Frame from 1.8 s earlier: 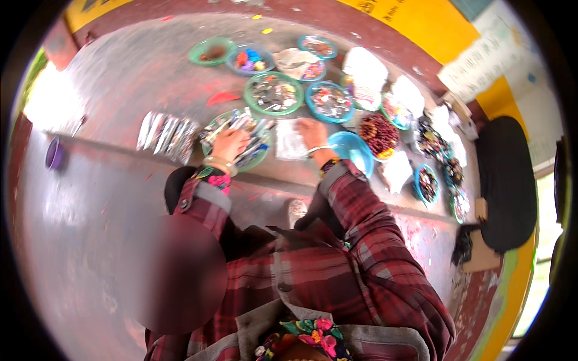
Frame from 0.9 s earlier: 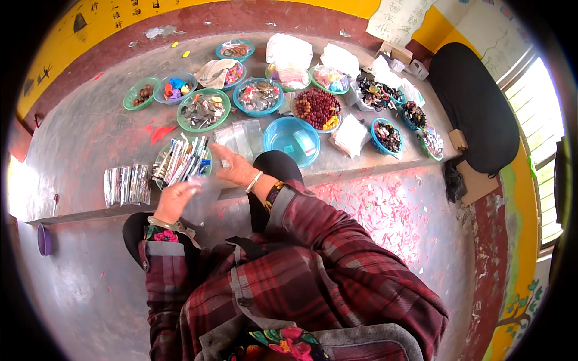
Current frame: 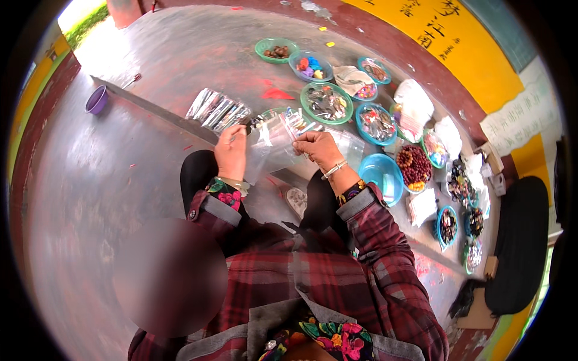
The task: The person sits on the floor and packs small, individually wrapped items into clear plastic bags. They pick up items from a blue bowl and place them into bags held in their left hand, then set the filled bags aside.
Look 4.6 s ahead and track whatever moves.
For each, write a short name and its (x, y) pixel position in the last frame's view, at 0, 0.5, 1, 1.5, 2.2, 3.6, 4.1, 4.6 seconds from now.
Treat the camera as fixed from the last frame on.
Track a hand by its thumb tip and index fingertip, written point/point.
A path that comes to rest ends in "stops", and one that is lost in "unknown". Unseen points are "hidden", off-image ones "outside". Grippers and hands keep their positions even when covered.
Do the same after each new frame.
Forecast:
clear zip plastic bag: (269, 149) (245, 142) (262, 139) (268, 144) (269, 148) (235, 130) (245, 132) (262, 129)
cream white pen: hidden hidden hidden hidden hidden hidden (285, 87) (267, 108)
left hand: (247, 132)/(245, 127) (245, 150)/(248, 149) (257, 147)/(262, 146) (258, 144)/(258, 146) (254, 149)/(258, 134) (223, 117)/(219, 121) (237, 119)/(232, 122) (255, 115)/(251, 119)
right hand: (295, 144)/(294, 146) (250, 154)/(253, 153) (268, 149)/(269, 152) (280, 144)/(281, 145) (280, 143)/(281, 143) (269, 123)/(268, 120) (297, 78)/(301, 69) (277, 102)/(277, 92)

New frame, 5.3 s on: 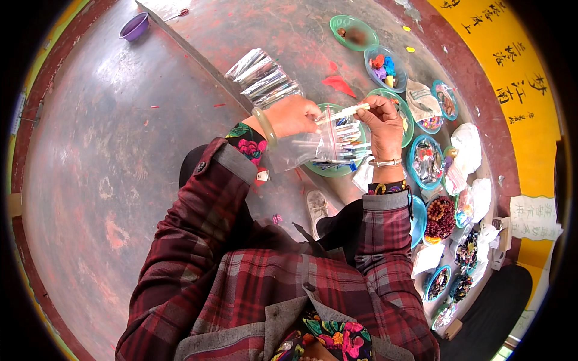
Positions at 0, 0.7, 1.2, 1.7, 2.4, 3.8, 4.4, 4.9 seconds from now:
clear zip plastic bag: (304, 144) (322, 145) (319, 142) (319, 152) (344, 121) (310, 93) (308, 97) (331, 126)
cream white pen: (338, 116) (331, 120) (323, 123) (322, 126) (321, 130) hidden hidden hidden
left hand: (316, 131)/(315, 122) (328, 118)/(332, 115) (330, 113)/(331, 113) (333, 126)/(333, 128) (333, 100)/(336, 99) (300, 82)/(296, 86) (304, 84)/(304, 86) (325, 109)/(328, 107)
right hand: (360, 111)/(365, 101) (359, 108)/(362, 102) (352, 112)/(352, 107) (343, 117)/(341, 114) (366, 101)/(364, 100) (329, 127)/(327, 129) (366, 106)/(365, 95) (412, 93)/(436, 84)

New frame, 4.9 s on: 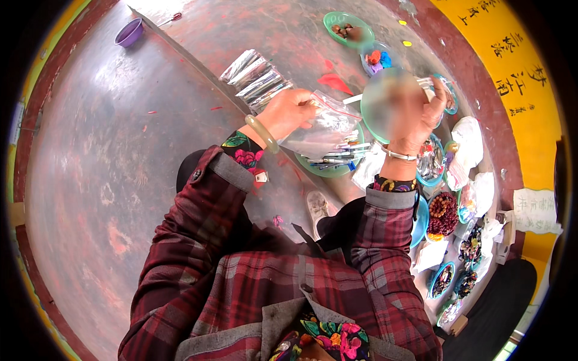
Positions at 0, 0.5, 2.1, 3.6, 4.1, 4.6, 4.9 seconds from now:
clear zip plastic bag: (325, 126) (323, 133) (338, 122) (311, 94) (332, 122) (327, 130) (328, 133)
white pen: (359, 97) (328, 107) (316, 133) hidden hidden hidden hidden
white pen: hidden hidden hidden hidden (398, 98) (358, 103) (331, 119)
left hand: (318, 109)/(322, 106) (322, 108)/(326, 108) (326, 105)/(330, 102) (305, 80)/(308, 79) (326, 110)/(331, 108) (327, 112)/(333, 112) (330, 115)/(335, 114)
right hand: (407, 89)/(432, 78) (352, 91)/(366, 72) (360, 98)/(360, 95) (326, 129)/(325, 125) (435, 104)/(442, 93) (389, 93)/(389, 83) (359, 101)/(361, 92)

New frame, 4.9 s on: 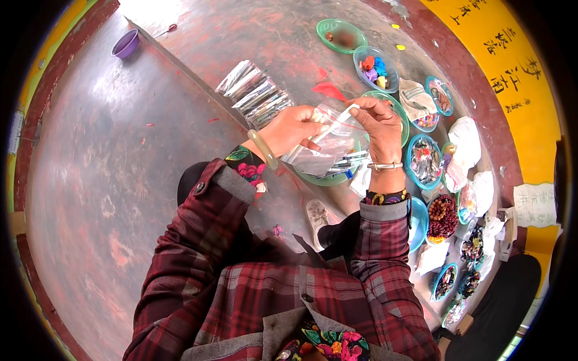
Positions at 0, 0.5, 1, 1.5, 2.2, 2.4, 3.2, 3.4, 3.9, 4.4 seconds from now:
clear zip plastic bag: (323, 143) (321, 143) (322, 135) (329, 133) (308, 106) (293, 95) (295, 102) (299, 108) (319, 144) (318, 143)
cream white pen: hidden hidden (300, 152) (292, 140) (280, 123) (275, 119) (273, 124) (277, 129) hidden hidden
white pen: hidden hidden (305, 152) (297, 141) (285, 124) (281, 118) (279, 125) (282, 129) hidden hidden
white pen: (326, 130) (311, 150) (309, 153) (302, 141) (291, 123) (287, 117) (285, 124) (288, 130) hidden hidden
white pen with purple cap: hidden hidden hidden hidden hidden hidden hidden (367, 133) (371, 112) (349, 120)
left hand: (324, 125)/(330, 124) (327, 122)/(333, 122) (322, 114)/(326, 113) (326, 120)/(332, 109) (295, 94)/(299, 92) (283, 86)/(284, 81) (288, 90)/(287, 87) (293, 97)/(295, 91) (319, 131)/(323, 126) (321, 128)/(326, 125)
right hand: (352, 111)/(355, 102) (338, 118)/(342, 107) (342, 108)/(346, 94) (349, 107)/(352, 105) (358, 102)/(354, 101) (311, 146)/(311, 143) (309, 147)/(305, 142) (371, 117)/(372, 109) (407, 109)/(411, 99) (375, 108)/(377, 98)

